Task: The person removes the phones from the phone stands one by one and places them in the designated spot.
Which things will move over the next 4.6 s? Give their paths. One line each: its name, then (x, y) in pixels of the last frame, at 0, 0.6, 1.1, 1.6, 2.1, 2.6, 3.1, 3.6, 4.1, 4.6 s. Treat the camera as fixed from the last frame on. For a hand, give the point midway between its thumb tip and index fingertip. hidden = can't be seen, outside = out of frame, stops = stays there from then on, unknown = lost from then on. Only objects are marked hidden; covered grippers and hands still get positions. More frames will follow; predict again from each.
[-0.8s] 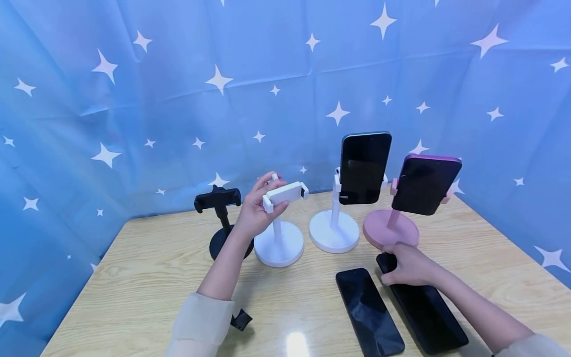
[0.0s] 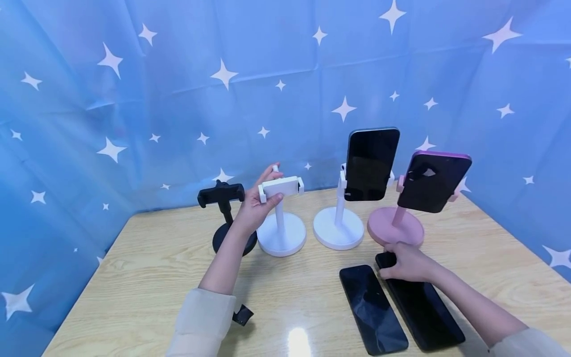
left hand: (289, 184) (289, 184) (290, 183) (286, 183) (283, 185) (319, 206) (353, 176) (353, 176) (352, 177) (348, 182)
right hand: (389, 269) (387, 267) (386, 267) (387, 268) (391, 245) (395, 191) (398, 175) (393, 174) (393, 182) (389, 187)

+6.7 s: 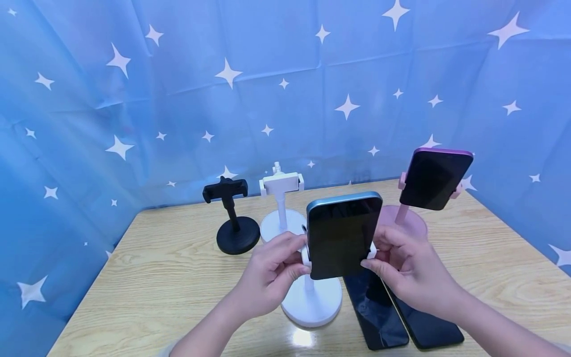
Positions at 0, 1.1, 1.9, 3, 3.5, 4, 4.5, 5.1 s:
white phone stand: (310, 286) (316, 292) (308, 297) (309, 295) (305, 299) (307, 280) (310, 283) (314, 283)
blue-edged phone: (342, 236) (338, 243) hidden (328, 240) (330, 248) (339, 253) (352, 261) (382, 270)
left hand: (321, 256) (320, 255) (332, 259) (324, 268) (330, 268) (334, 264) (344, 255) (341, 249)

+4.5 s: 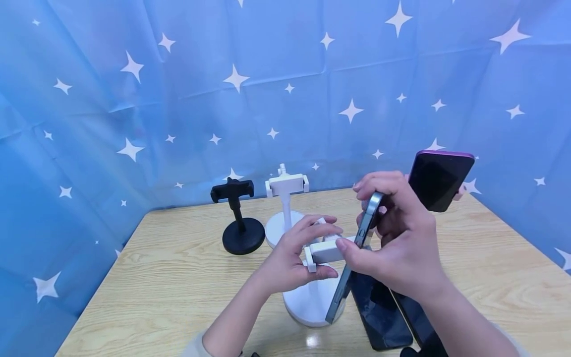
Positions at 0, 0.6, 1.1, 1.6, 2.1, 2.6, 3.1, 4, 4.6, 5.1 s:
white phone stand: (315, 281) (318, 280) (317, 276) (325, 248) (336, 226) (340, 218) (342, 215) (341, 210) stops
blue-edged phone: (355, 258) (384, 267) (430, 287) (474, 309) (479, 310) (478, 308) (478, 308) (476, 306) (471, 302) (470, 300)
left hand: (348, 253) (345, 248) (346, 244) (358, 213) (368, 187) (373, 177) (376, 174) (374, 174) (369, 172) (369, 173)
right hand: (360, 222) (386, 223) (407, 245) (432, 269) (439, 278) (438, 279) (440, 279) (438, 276) (436, 275) (434, 268)

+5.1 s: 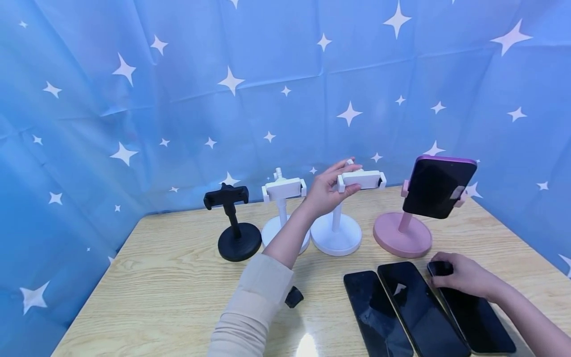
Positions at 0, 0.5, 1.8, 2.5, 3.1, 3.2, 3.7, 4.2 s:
left hand: (367, 177) (366, 177) (365, 177) (364, 177) (364, 176) (364, 176) (358, 178) (357, 201)

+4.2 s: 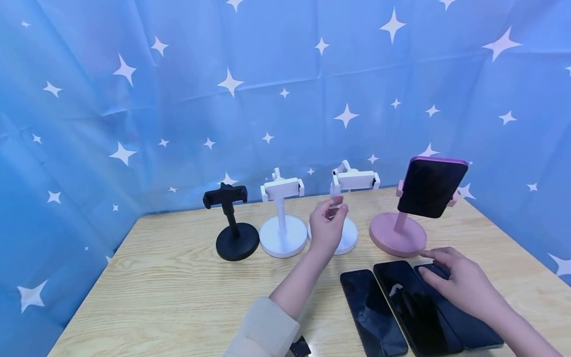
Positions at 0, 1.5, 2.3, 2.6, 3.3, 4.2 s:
pink phone stand: (401, 221) (401, 221) (402, 222) (402, 221) (402, 222) (390, 237)
purple-edged phone: (431, 187) (431, 187) (432, 187) (432, 187) (431, 189) (420, 196)
left hand: (354, 200) (404, 190) (409, 185) (411, 186) (409, 188) (394, 197)
right hand: (428, 264) (457, 205) (454, 203) (453, 202) (455, 202) (446, 210)

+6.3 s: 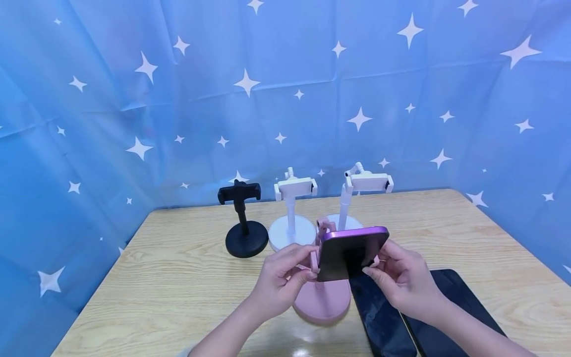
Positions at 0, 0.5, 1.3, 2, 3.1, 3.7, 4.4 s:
pink phone stand: (321, 287) (320, 287) (309, 296) (310, 295) (310, 295) (314, 287) (319, 285)
purple-edged phone: (351, 254) (350, 259) (337, 256) (333, 253) (341, 261) (343, 268) (350, 280)
left hand: (326, 262) (324, 266) (345, 254) (342, 259) (343, 261) (339, 269) (348, 258)
right hand: (367, 260) (368, 266) (320, 247) (329, 236) (329, 243) (340, 246) (353, 248)

